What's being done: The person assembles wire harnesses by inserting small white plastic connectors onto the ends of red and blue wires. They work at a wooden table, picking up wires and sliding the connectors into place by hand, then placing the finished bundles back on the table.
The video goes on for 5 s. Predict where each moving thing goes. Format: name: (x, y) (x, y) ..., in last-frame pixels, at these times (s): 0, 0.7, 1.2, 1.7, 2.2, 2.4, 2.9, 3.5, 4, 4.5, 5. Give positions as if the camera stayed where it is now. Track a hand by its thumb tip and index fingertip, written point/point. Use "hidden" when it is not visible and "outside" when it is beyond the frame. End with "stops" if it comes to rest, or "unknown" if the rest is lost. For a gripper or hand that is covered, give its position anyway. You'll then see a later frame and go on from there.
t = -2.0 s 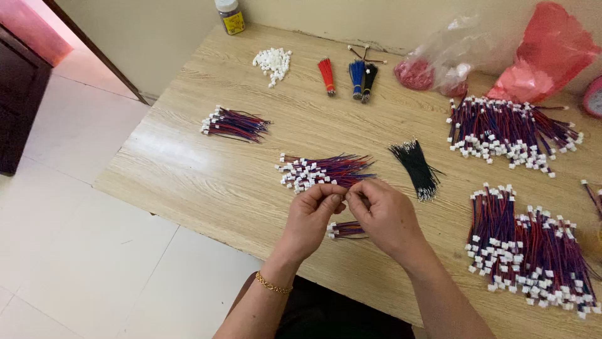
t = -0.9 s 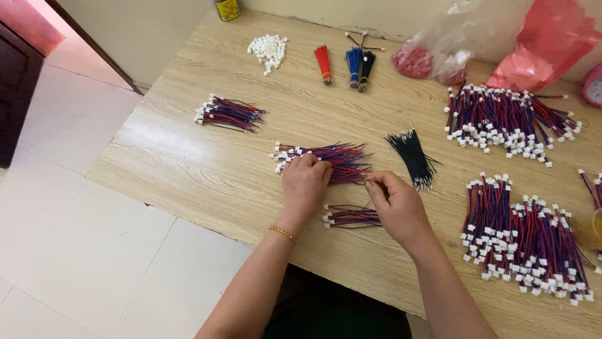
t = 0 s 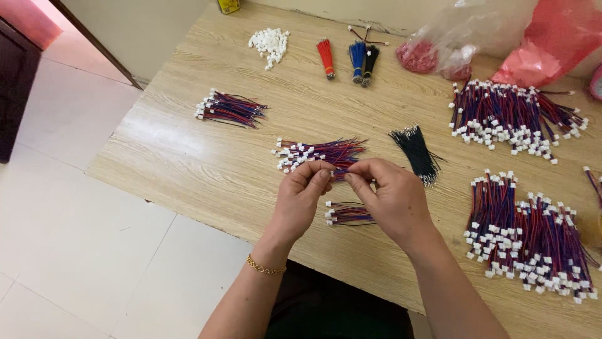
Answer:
red and blue wire harness with white connector: (342, 171) (347, 181) (348, 183) (347, 185) (345, 191) (344, 195) (342, 197) (359, 206) (359, 206) hidden hidden
red and blue wire harness with white connector: hidden hidden hidden hidden hidden hidden hidden (327, 165) (326, 162) (332, 163) (340, 165)
single black wire: (352, 171) (357, 181) (357, 183) (355, 185) (350, 191) (351, 195) (347, 197) (361, 208) (361, 208) hidden hidden
few black wires: hidden hidden hidden hidden hidden hidden hidden (412, 141) (412, 130) (397, 145) (373, 167)
left hand: (327, 171)/(334, 168) (329, 175)/(338, 174) (331, 177)/(338, 176) (332, 180)/(338, 178) (335, 188)/(341, 186) (335, 192)/(339, 191) (335, 197)/(338, 195) (321, 164)/(315, 159) (307, 170)/(307, 162) (335, 151)/(333, 150) (320, 175)/(321, 166)
right hand: (351, 174)/(349, 171) (349, 182)/(350, 183) (348, 185)/(351, 185) (349, 189)/(352, 190) (347, 195)/(348, 194) (345, 197)/(348, 196) (343, 201)/(345, 200) (404, 149)/(412, 141) (414, 134)/(418, 138) (360, 198)/(354, 196) (369, 168)/(364, 171)

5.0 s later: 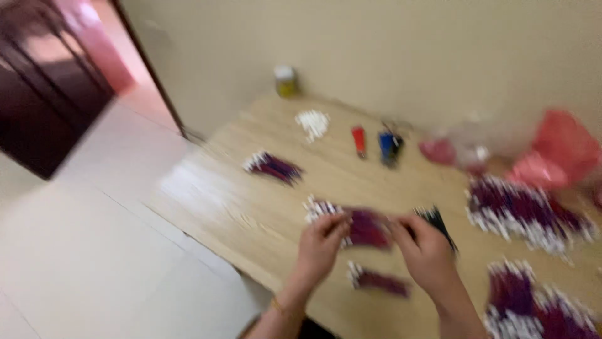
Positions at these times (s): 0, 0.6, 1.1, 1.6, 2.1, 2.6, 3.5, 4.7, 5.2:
red and blue wire harness with white connector: (367, 218) (374, 234) (370, 231) (368, 231) (371, 233) (369, 238) (371, 257) (377, 254) (377, 254)
red and blue wire harness with white connector: hidden hidden hidden hidden hidden hidden (356, 209) (374, 228) (374, 228)
few black wires: (397, 224) (390, 238) (390, 231) (390, 231) (389, 233) (386, 238) (373, 249) (391, 234) (393, 231)
left hand: (348, 225)/(350, 218) (367, 234)/(368, 232) (357, 230)/(363, 226) (356, 231)/(359, 223) (360, 233)/(363, 226) (360, 238)/(362, 233) (352, 217)/(350, 210) (368, 228)/(370, 226) (362, 228)/(365, 224)
right hand: (393, 224)/(388, 227) (376, 232)/(372, 234) (374, 232)/(372, 230) (377, 232)/(376, 231) (377, 232)/(376, 233) (375, 236)/(375, 237) (370, 252)/(372, 254) (379, 231)/(376, 229) (382, 229)/(382, 229)

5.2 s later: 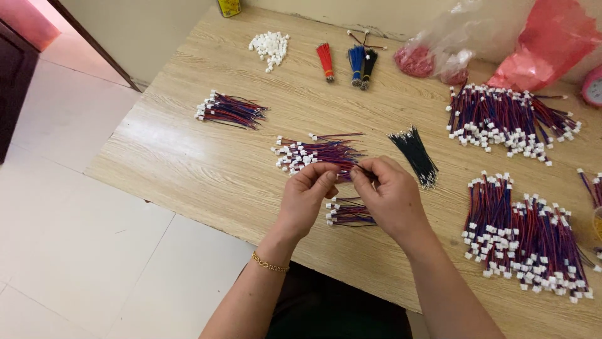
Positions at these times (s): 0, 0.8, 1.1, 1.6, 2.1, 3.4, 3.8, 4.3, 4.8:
red and blue wire harness with white connector: (346, 171) (345, 178) (345, 179) (343, 180) (344, 187) (355, 199) (355, 199) hidden hidden
few black wires: (366, 172) (359, 175) (358, 176) (356, 176) (356, 183) (367, 176) (369, 178) (364, 173) (364, 173)
left hand: (334, 173)/(337, 168) (331, 173)/(336, 172) (331, 173)/(337, 173) (330, 174)/(336, 176) (337, 183)/(339, 183) (340, 171)/(343, 164) (341, 175)/(343, 173) stops
right hand: (353, 172)/(355, 172) (347, 178)/(351, 179) (347, 180)/(351, 180) (344, 180)/(348, 181) (346, 183)/(349, 183) (351, 170)/(350, 171) (354, 176)/(350, 176) stops

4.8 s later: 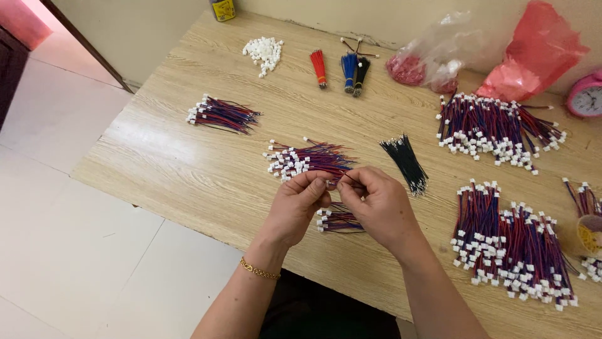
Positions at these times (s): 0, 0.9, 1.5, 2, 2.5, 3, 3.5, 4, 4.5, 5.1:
red and blue wire harness with white connector: (338, 183) (347, 189) (348, 201) (348, 201) hidden hidden hidden hidden hidden hidden
red and blue wire harness with white connector: (325, 145) (325, 145) (318, 126) (341, 175) (342, 183) (343, 185) (345, 186) (342, 187) (358, 197) (356, 214)
few black wires: (354, 181) (351, 184) (363, 167) (359, 180) (355, 187) (357, 187) (357, 187) (354, 187) hidden hidden
left hand: (324, 179)/(331, 176) (306, 150)/(307, 143) (308, 138)/(306, 133) (328, 178)/(333, 169) (327, 179)/(334, 171) (327, 184)/(334, 176) (331, 186)/(337, 177) (333, 187)/(337, 179) (335, 194)/(341, 191) (329, 213)/(335, 205)
right hand: (340, 185)/(341, 183) (343, 190)/(344, 192) (359, 171)/(359, 164) (348, 179)/(345, 173) (345, 184)/(345, 185) (347, 186)/(347, 184) (345, 187)/(348, 186) (342, 184)/(345, 183) (383, 162)/(387, 156) (401, 145)/(402, 152)

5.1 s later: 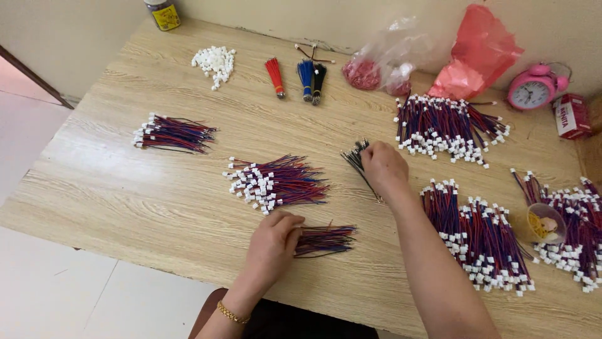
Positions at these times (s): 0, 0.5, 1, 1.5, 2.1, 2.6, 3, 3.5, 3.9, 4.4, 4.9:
red and blue wire harness with white connector: hidden hidden hidden (292, 205) (296, 206) (302, 214) stops
small bunch of black wires: (364, 151) (384, 135) (320, 191) (335, 199) (326, 201) (323, 211) (322, 203) (319, 207) stops
left hand: (298, 229)/(302, 220) (291, 205)/(293, 192) (310, 198)/(313, 164) (280, 210)/(277, 201) (284, 204)/(287, 200) (295, 210)/(299, 208) (296, 206)/(300, 206) (291, 201)/(303, 202) (293, 203)/(303, 202) (291, 203)/(299, 201) (290, 203)/(297, 204)
right hand: (363, 151)/(365, 158) (389, 141)/(384, 137) (312, 208)/(309, 204) (330, 205)/(329, 198) (315, 203)/(313, 202) (310, 214)/(307, 210) (312, 208)/(308, 204) (306, 209)/(305, 209) (309, 208)/(309, 209) stops

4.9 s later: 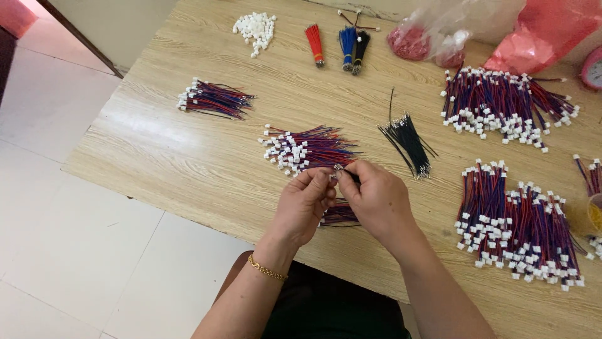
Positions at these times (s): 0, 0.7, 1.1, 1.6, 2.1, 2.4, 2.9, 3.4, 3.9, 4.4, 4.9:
red and blue wire harness with white connector: (337, 178) (344, 183) (345, 193) (345, 193) (345, 193) (345, 193) (345, 193) hidden hidden hidden hidden
red and blue wire harness with white connector: hidden hidden (322, 151) (322, 149) (337, 164) (339, 169) (338, 170) (339, 172) (340, 172) (339, 175) (341, 177)
small bunch of black wires: (350, 173) (368, 162) (378, 153) (364, 158) (355, 168) (359, 164) (357, 171) stops
left hand: (323, 171)/(330, 173) (327, 180)/(327, 181) (307, 154)/(306, 145) (304, 144)/(306, 140) (330, 168)/(332, 160) (330, 170)/(332, 166) (323, 169)/(327, 161) (324, 170)/(329, 163) stops
right hand: (339, 174)/(345, 175) (356, 159)/(354, 164) (370, 152)/(368, 153) (351, 158)/(349, 157) (340, 168)/(338, 170) (347, 160)/(344, 166) (339, 170)/(339, 167) (341, 174)/(347, 172) (344, 174)/(348, 173) (343, 177)/(345, 178) (341, 179)/(347, 178)

